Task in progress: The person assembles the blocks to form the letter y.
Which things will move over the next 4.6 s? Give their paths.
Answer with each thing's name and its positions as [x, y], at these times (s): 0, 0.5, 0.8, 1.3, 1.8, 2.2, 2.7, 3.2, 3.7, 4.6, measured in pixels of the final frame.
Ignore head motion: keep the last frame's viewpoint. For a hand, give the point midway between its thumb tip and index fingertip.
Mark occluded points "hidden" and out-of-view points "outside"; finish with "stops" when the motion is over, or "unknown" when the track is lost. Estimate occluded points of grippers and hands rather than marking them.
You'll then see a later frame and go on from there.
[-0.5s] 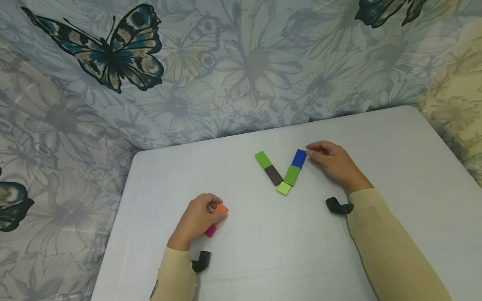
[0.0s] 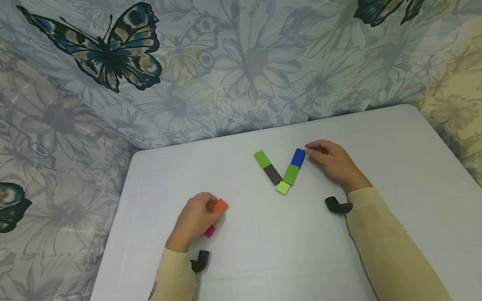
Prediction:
orange block: [218, 207] [226, 202] [235, 201] [253, 204] [265, 201] [269, 200] [274, 198] stops
left hand: [226, 209] [233, 205] [243, 204] [260, 207] [271, 204] [278, 203] [283, 202] [285, 202] [286, 202] [281, 201]

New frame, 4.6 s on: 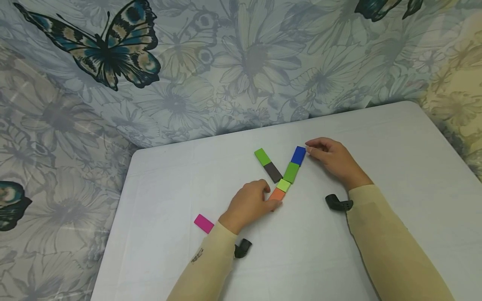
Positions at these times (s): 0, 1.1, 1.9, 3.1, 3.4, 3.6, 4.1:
magenta block: [204, 223] [204, 223] [203, 226] [215, 215] [225, 216] [230, 216] [240, 214]
left hand: [281, 199] [226, 208] [211, 226] [222, 219] [231, 220] [237, 220] [247, 218]

